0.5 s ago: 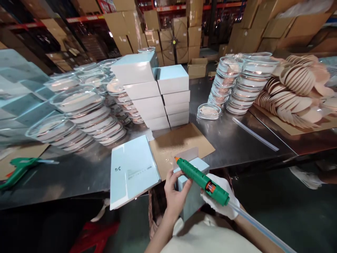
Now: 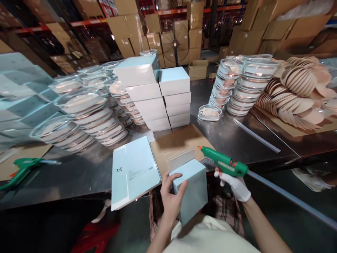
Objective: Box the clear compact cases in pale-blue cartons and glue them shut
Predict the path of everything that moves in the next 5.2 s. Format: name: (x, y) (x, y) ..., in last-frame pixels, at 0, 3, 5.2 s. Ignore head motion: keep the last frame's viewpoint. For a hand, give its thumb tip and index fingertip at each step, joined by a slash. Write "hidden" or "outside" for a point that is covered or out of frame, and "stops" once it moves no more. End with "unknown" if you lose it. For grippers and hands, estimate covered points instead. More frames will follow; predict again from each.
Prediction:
green hot glue gun: (225, 164) (209, 147) (209, 147)
pale-blue carton: (190, 188) (173, 65) (173, 65)
pale-blue carton: (134, 170) (160, 183) (199, 183)
clear compact case: (210, 113) (209, 111) (236, 130)
left hand: (183, 180)/(180, 178) (141, 190)/(127, 184) (194, 198)/(187, 187)
right hand: (217, 170)/(216, 168) (203, 112)/(206, 111) (212, 172)/(217, 158)

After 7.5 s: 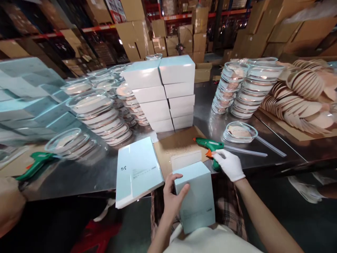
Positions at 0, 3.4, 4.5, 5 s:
pale-blue carton: (194, 195) (176, 163) (201, 178) (201, 181)
clear compact case: (240, 133) (236, 185) hidden hidden
left hand: (186, 183)/(181, 179) (147, 163)/(142, 160) (176, 175)/(170, 164) unknown
right hand: (210, 154)/(213, 155) (263, 168)/(236, 154) (302, 192)/(250, 131) unknown

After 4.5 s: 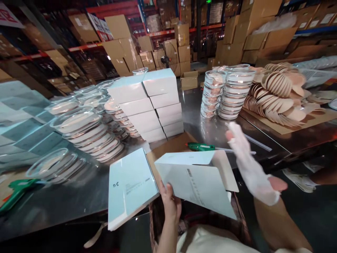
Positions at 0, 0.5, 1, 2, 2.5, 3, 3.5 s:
green hot glue gun: (202, 147) (202, 147) (202, 147) (215, 145) (202, 187) (203, 166) (203, 152)
pale-blue carton: (195, 183) (194, 186) (194, 189) (190, 202) (194, 196) (188, 194) (186, 198)

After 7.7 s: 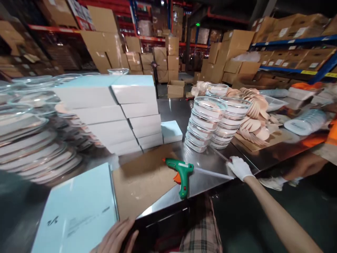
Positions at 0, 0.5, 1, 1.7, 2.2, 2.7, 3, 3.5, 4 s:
green hot glue gun: (181, 171) (181, 171) (181, 171) (181, 171) (181, 171) (181, 171) (181, 171) (183, 172) (179, 217)
pale-blue carton: (78, 211) (78, 211) (99, 209) outside (155, 231) (164, 222) (164, 228) (157, 238) (161, 228)
translucent spare glue stick: (222, 156) (203, 153) (202, 163) stops
right hand: (228, 162)/(229, 160) (217, 161)/(213, 156) (186, 185)/(179, 176) (161, 233)/(159, 236) (171, 246)/(178, 197) (178, 210)/(181, 194) (184, 193)/(184, 185) (184, 178)/(187, 182) (175, 234)/(177, 229)

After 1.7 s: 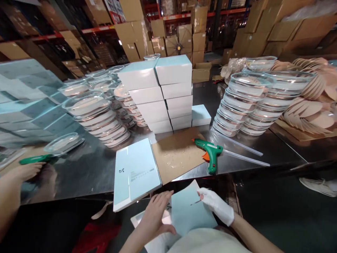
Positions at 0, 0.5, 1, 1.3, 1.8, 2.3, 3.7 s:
green hot glue gun: (210, 151) (210, 151) (210, 151) (210, 151) (215, 152) (214, 184) (216, 152)
pale-blue carton: (189, 209) (191, 192) (198, 187) (198, 192) (193, 198) (197, 191) (201, 201)
right hand: (196, 194)/(193, 198) (206, 204)/(210, 172) (212, 181)/(213, 169) (216, 169)/(214, 164) (215, 158)/(218, 162) (210, 196)/(211, 194) (208, 170)/(201, 168)

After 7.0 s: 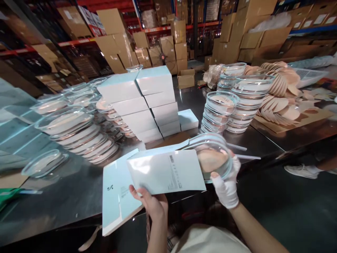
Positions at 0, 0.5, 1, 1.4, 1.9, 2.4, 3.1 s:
green hot glue gun: (203, 153) (203, 153) (203, 153) (203, 154) (208, 151) (199, 185) (215, 167)
pale-blue carton: (166, 171) (202, 158) (188, 189) (188, 191) (186, 196) (187, 191) (184, 192)
clear compact case: (211, 157) (200, 174) (189, 190) hidden hidden hidden hidden
left hand: (137, 186)/(133, 180) (168, 190)/(144, 186) (179, 213)/(173, 195) (181, 202)/(175, 195) (180, 187)/(177, 184) (182, 182)/(180, 179) (178, 186)/(174, 183)
right hand: (214, 169)/(222, 147) (191, 179)/(196, 159) (200, 181)/(199, 169) (207, 160)/(209, 156) (207, 159)/(211, 161) (198, 196)/(200, 190) (209, 177)/(209, 176)

